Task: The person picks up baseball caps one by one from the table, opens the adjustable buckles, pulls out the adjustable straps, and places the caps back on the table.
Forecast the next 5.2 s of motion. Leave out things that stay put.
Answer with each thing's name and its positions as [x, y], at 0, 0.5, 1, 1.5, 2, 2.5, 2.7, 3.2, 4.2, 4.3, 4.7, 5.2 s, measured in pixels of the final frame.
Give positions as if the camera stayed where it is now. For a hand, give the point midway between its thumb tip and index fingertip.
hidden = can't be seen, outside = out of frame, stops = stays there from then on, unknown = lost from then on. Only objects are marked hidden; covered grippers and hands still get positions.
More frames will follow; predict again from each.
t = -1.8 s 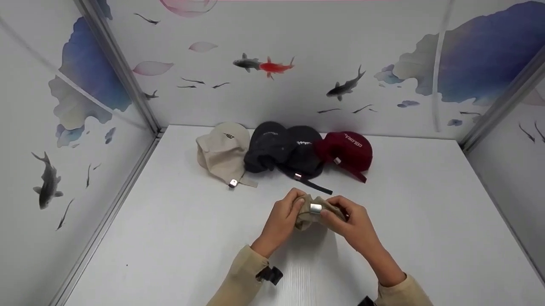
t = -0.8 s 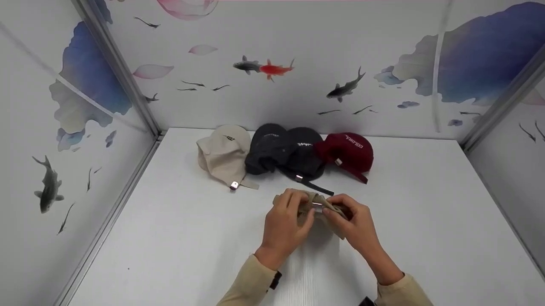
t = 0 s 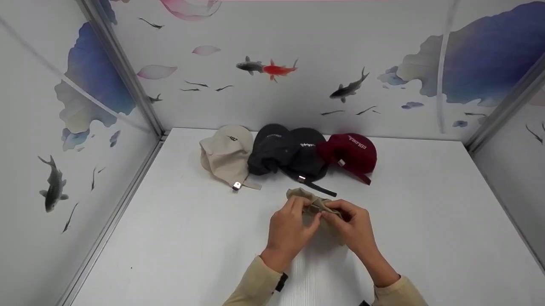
khaki baseball cap: [318, 212] [319, 212] [320, 216] [319, 218] [323, 222] [324, 219] [324, 219] stops
left hand: [318, 210] [313, 209] [317, 206] [314, 209] [317, 213] [319, 212] [320, 210] [313, 209] [317, 210] [314, 209] [303, 206] [311, 208]
right hand: [325, 210] [325, 211] [332, 212] [330, 209] [334, 218] [329, 213] [328, 211] [325, 213] stops

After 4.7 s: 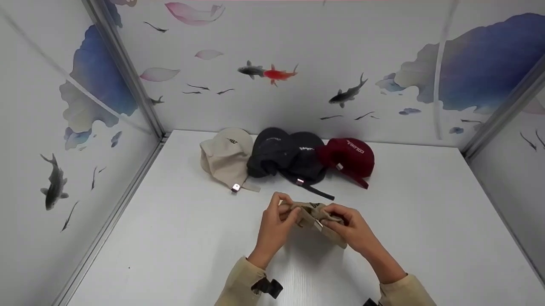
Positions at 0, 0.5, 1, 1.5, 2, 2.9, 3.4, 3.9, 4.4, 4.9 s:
khaki baseball cap: [316, 221] [317, 220] [316, 221] [311, 223] [309, 222] [309, 218] [317, 229] [321, 229] [346, 245] [376, 249]
left hand: [301, 207] [308, 210] [307, 214] [299, 207] [299, 211] [303, 221] [302, 215] [306, 216] [294, 201] [276, 160]
right hand: [323, 219] [323, 217] [321, 219] [321, 226] [329, 229] [327, 227] [330, 214] [331, 215] [362, 219] [397, 225]

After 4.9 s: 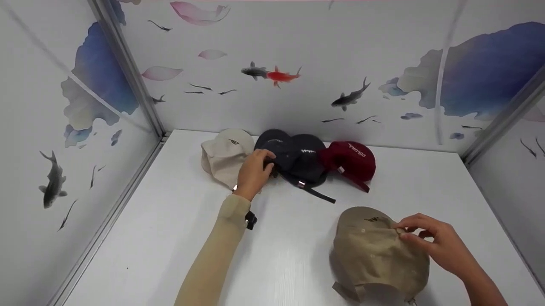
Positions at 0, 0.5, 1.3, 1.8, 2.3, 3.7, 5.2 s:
khaki baseball cap: [379, 253] [398, 251] [404, 221] [405, 196] [401, 179] [409, 182] [409, 182]
dark gray baseball cap: [276, 154] [276, 153] [276, 154] [277, 152] [277, 153] [277, 180] [318, 208]
left hand: [278, 162] [275, 158] [275, 155] [274, 156] [276, 152] [283, 151] [315, 207]
right hand: [400, 230] [420, 230] [424, 212] [425, 186] [418, 178] [336, 188] [332, 206]

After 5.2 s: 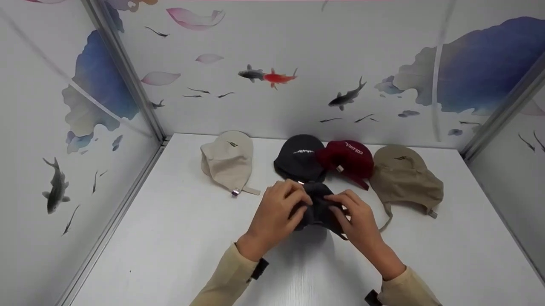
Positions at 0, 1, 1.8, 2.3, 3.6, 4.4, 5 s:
dark gray baseball cap: [315, 207] [314, 215] [318, 223] [317, 223] [307, 222] [307, 221] [310, 217]
left hand: [313, 206] [309, 214] [311, 217] [310, 215] [311, 231] [306, 232] [310, 226]
right hand: [331, 204] [321, 223] [325, 230] [321, 231] [319, 237] [318, 233] [321, 231]

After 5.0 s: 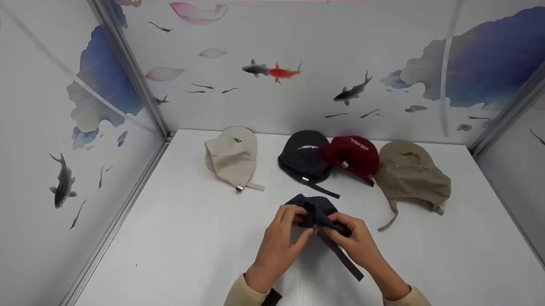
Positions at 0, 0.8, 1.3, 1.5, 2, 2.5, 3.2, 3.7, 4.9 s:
dark gray baseball cap: [314, 213] [316, 216] [312, 215] [313, 216] [315, 217] [313, 215] [313, 215] [314, 214] [310, 229]
left hand: [314, 222] [317, 225] [318, 225] [321, 226] [312, 225] [317, 225] [299, 219] [315, 223] [312, 222]

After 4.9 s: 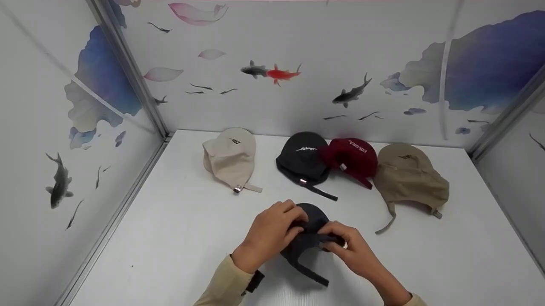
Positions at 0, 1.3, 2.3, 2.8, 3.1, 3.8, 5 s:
dark gray baseball cap: [307, 231] [269, 202] [259, 188] [262, 180] [262, 178] [260, 177] [265, 160]
black baseball cap with white script: [303, 157] [303, 157] [303, 157] [303, 157] [302, 157] [302, 157] [311, 201]
left hand: [309, 224] [268, 196] [254, 181] [260, 175] [262, 172] [262, 173] [276, 170]
right hand: [322, 239] [325, 236] [327, 199] [312, 177] [313, 174] [315, 174] [334, 199]

